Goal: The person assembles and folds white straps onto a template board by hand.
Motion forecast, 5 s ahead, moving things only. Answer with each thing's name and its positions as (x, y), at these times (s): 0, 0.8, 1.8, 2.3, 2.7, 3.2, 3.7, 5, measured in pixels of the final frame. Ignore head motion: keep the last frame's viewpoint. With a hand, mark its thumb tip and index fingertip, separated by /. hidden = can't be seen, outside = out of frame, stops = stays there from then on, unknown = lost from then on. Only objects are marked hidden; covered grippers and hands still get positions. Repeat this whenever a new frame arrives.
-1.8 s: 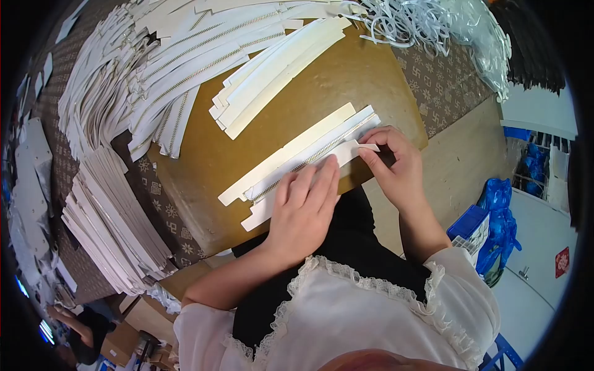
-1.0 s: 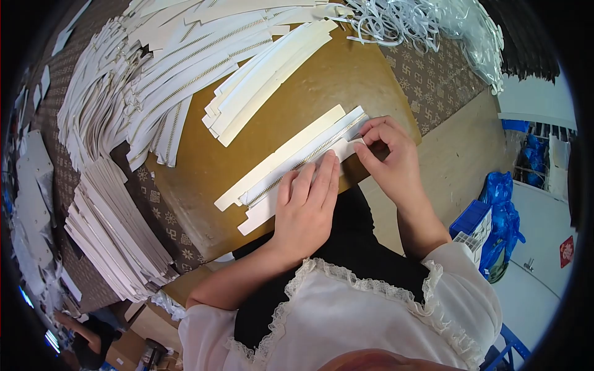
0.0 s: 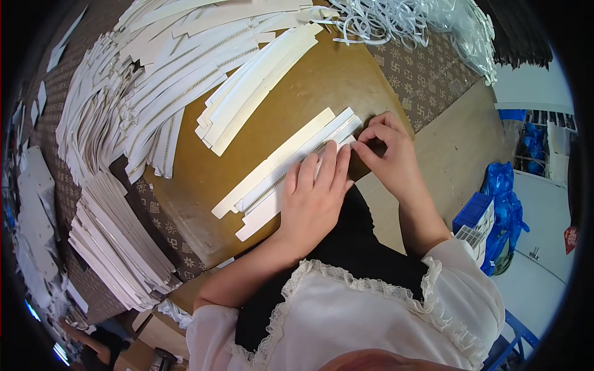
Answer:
notched off-white strip: (295, 186) (284, 193) stops
notched off-white strip: hidden hidden (221, 136) (205, 160) (198, 169) (211, 142) (206, 157) (268, 213)
left hand: (341, 182)/(343, 152) (286, 238)/(275, 214) (214, 145)/(200, 129) (197, 165)/(193, 156) (188, 179)/(183, 176) (187, 167)/(184, 159) (194, 174)/(189, 163) (214, 231)/(211, 225)
right hand: (358, 145)/(363, 140) (343, 173)/(340, 137) (228, 154)/(199, 152) (197, 168)/(182, 173) (195, 178)/(183, 191) (219, 103)/(211, 93) (201, 165)/(188, 169) (233, 236)/(225, 212)

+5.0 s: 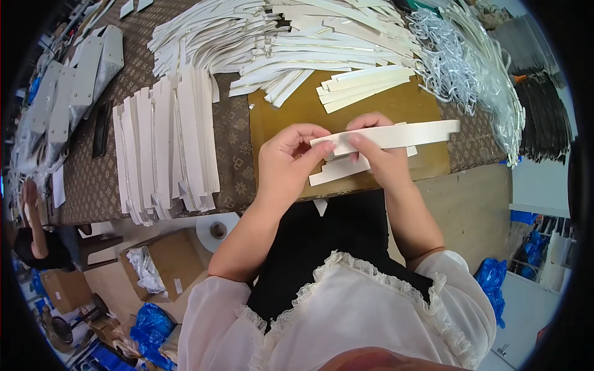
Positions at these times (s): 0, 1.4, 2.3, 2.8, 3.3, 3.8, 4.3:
notched off-white strip: (388, 135) (375, 138) (367, 132) (363, 139) stops
left hand: (331, 140)/(328, 137) (311, 150)/(305, 146) (323, 192)/(320, 166) (325, 191)/(327, 161) (332, 191)/(331, 152) (334, 190)/(331, 152) (367, 182)/(363, 145)
right hand: (357, 141)/(351, 129) (319, 153)/(334, 139) (324, 153)/(334, 138) (386, 133)/(392, 135) stops

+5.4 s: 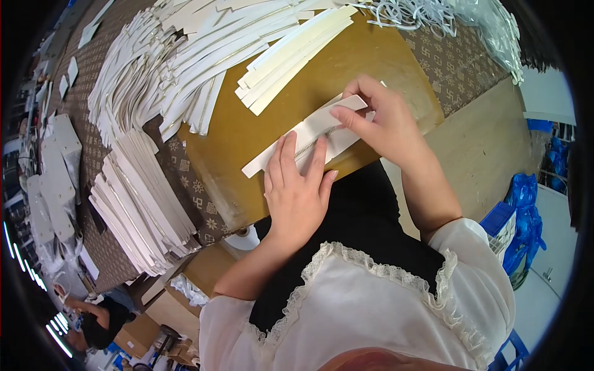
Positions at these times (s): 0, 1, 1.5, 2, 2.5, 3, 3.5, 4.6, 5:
notched off-white strip: (329, 147) (329, 147) (329, 147) (329, 147) (329, 147) (329, 147) (329, 147) (329, 147) (323, 131)
left hand: (328, 173)/(322, 140) (305, 188)/(297, 158) (315, 185)/(299, 147) (326, 177)/(308, 138) (350, 159)/(334, 122) (352, 158)/(332, 122) (354, 159)/(336, 122) (334, 177)/(303, 142) (287, 199)/(260, 177)
right hand: (335, 114)/(345, 107) (358, 89)/(369, 88) (355, 89)/(367, 86) (355, 91)/(367, 86) (361, 87)/(372, 84) (361, 85)/(371, 83) (361, 86)/(371, 84) (358, 128)/(351, 94) (356, 119)/(352, 77)

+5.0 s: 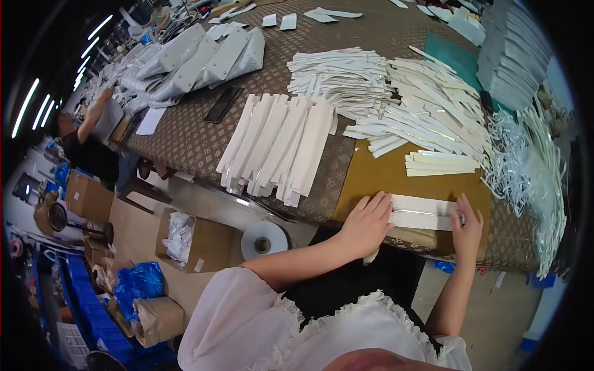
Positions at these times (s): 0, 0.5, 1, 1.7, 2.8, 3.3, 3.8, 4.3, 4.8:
white zipper with cream backing: (417, 212) (422, 219) (405, 226) (418, 205) (246, 130) (245, 129) (240, 136) stops
notched off-white strip: (415, 221) (433, 221) (413, 221) (424, 209) hidden hidden hidden hidden hidden
notched off-white strip: (417, 204) (414, 216) (404, 218) (409, 198) (244, 124) (242, 126) (236, 133) stops
left hand: (390, 227)/(389, 203) (388, 250)/(393, 218) (415, 216)/(413, 210) (409, 213)/(404, 194) (255, 146)/(234, 125) (254, 144)/(239, 131) (295, 136)/(276, 118) (295, 136)/(276, 120) (392, 172)/(393, 152)
right hand: (447, 219)/(459, 197) (406, 243)/(409, 232) (427, 218)/(429, 211) (436, 201)/(436, 195) (444, 185)/(443, 180) (443, 185)/(441, 183) (443, 186)/(442, 184) (441, 186)/(440, 184) (436, 171)/(435, 158)

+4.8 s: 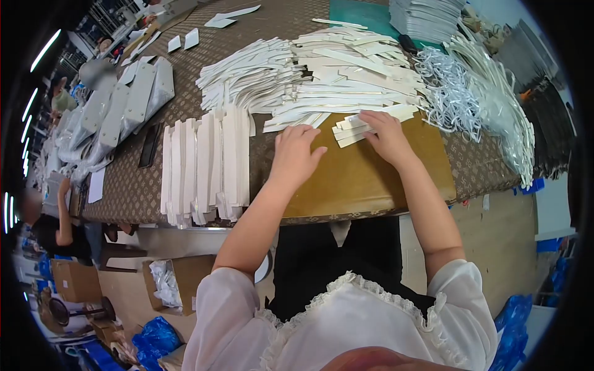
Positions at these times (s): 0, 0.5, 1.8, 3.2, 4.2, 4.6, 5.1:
white zipper with metal teeth: hidden (298, 113) (377, 173) (378, 180) stops
notched off-white strip: (376, 129) (392, 140) (380, 132) (372, 124) (358, 98) (378, 118) (393, 164)
left hand: (321, 151)/(315, 131) (314, 112)/(311, 98) (341, 179)/(342, 173) (354, 132)/(352, 129) (330, 116)/(329, 113) (353, 135)/(351, 128) (335, 185)/(323, 159)
right hand: (369, 131)/(363, 119) (361, 137)/(358, 132) (402, 169)/(398, 160) (362, 127)/(361, 124) (463, 76)/(458, 68) (384, 123)/(382, 93) (380, 164)/(384, 155)

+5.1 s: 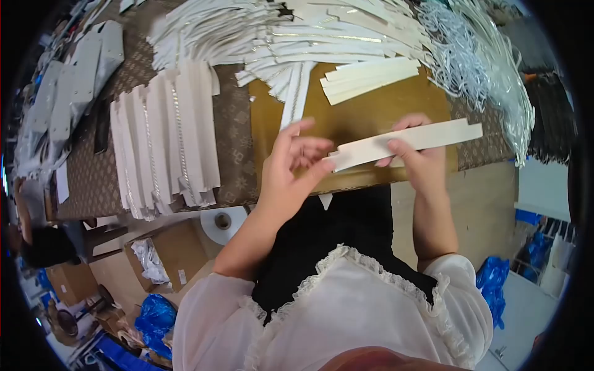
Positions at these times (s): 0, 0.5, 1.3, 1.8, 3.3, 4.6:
notched off-white strip: (407, 141) (398, 175) (393, 168) (391, 169) (390, 164) (378, 162)
left hand: (330, 164)/(314, 127) (330, 190)/(329, 182) (327, 187)/(330, 172) (327, 187)/(329, 173) (343, 198)/(344, 184) (367, 190)/(379, 166)
right hand: (390, 139)/(394, 126) (362, 174)/(374, 164) (357, 171)/(366, 160) (355, 171)/(366, 160) (376, 162)/(382, 156) (420, 152)/(424, 153)

